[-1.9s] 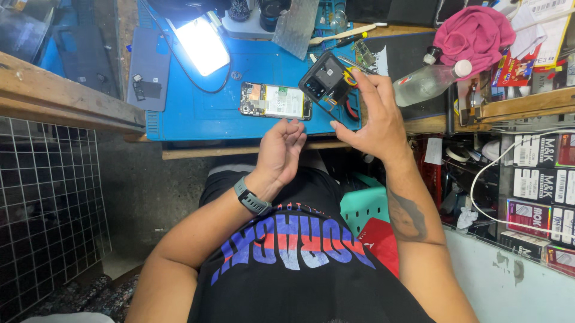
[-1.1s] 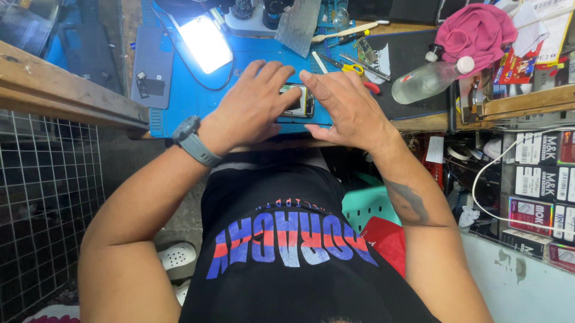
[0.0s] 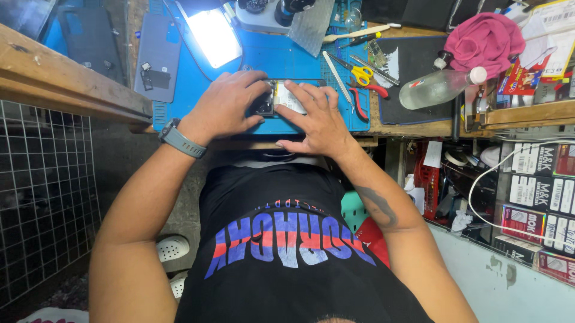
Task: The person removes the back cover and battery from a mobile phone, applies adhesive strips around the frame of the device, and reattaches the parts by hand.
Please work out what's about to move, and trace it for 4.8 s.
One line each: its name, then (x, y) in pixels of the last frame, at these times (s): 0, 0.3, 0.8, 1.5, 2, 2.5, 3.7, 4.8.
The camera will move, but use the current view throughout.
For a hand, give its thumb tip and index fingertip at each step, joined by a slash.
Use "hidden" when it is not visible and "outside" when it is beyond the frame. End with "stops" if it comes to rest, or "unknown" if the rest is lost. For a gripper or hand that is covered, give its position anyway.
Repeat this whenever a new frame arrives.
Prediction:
right hand: (280, 146)/(279, 109) (281, 146)/(279, 110) (276, 146)/(277, 106) (281, 141)/(277, 105) (289, 136)/(275, 104) (280, 143)/(279, 103) (270, 149)/(275, 106) (268, 155)/(277, 111)

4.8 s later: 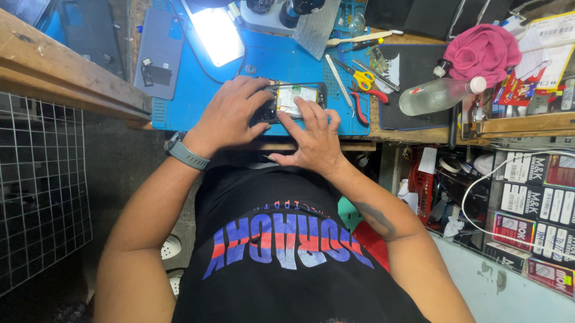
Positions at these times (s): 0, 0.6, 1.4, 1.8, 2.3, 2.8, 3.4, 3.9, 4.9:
right hand: (270, 156)/(281, 113) (277, 151)/(289, 109) (271, 153)/(280, 106) (270, 156)/(280, 107) (267, 155)/(280, 106) (266, 152)/(281, 105) (261, 151)/(281, 103) stops

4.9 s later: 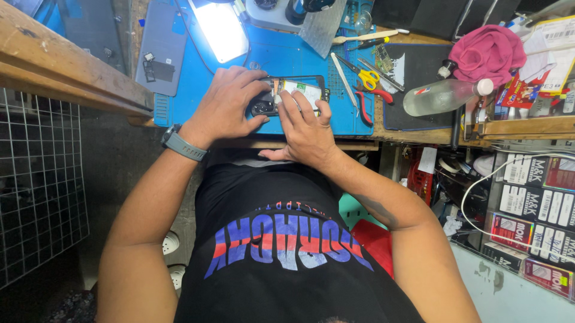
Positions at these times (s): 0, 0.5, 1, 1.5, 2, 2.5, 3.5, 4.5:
right hand: (260, 152)/(284, 101) (256, 151)/(280, 110) (261, 149)/(284, 102) (258, 148)/(283, 100) (260, 147)/(280, 103) (263, 151)/(282, 104) (258, 147)/(282, 102) (273, 146)/(284, 105)

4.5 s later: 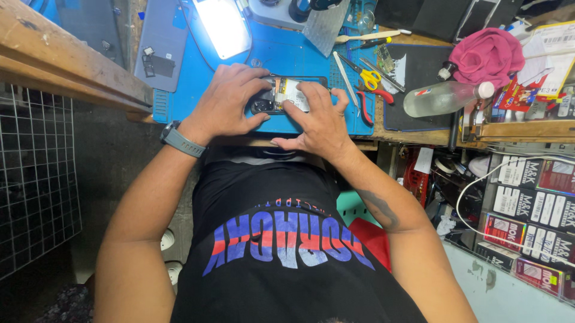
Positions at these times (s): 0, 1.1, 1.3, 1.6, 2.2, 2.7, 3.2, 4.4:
right hand: (274, 144)/(286, 104) (260, 148)/(286, 102) (256, 146)/(283, 99) (259, 149)/(286, 102) (262, 145)/(286, 101) (273, 144)/(286, 102) stops

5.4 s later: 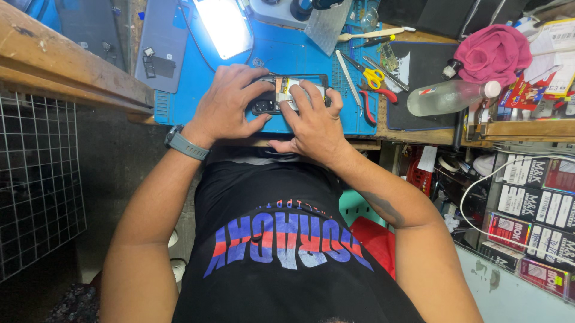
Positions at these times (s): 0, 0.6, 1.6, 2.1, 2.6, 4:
right hand: (269, 143)/(286, 103) (272, 146)/(285, 103) (278, 158)/(293, 126) (275, 163)/(293, 127) (271, 164)/(292, 127) (277, 150)/(294, 105)

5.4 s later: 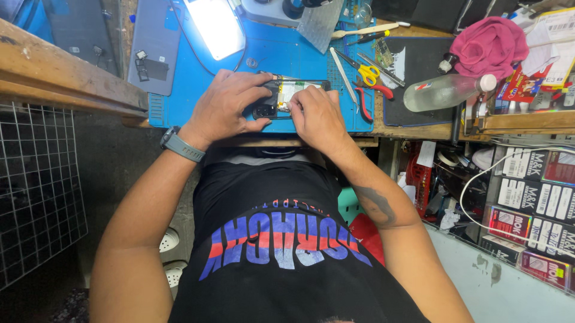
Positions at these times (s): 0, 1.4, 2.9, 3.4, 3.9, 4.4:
right hand: (290, 106)/(295, 105) (290, 126)/(279, 104) (278, 127)/(279, 104) (285, 128)/(281, 106) (285, 128)/(279, 105) (278, 128)/(277, 103)

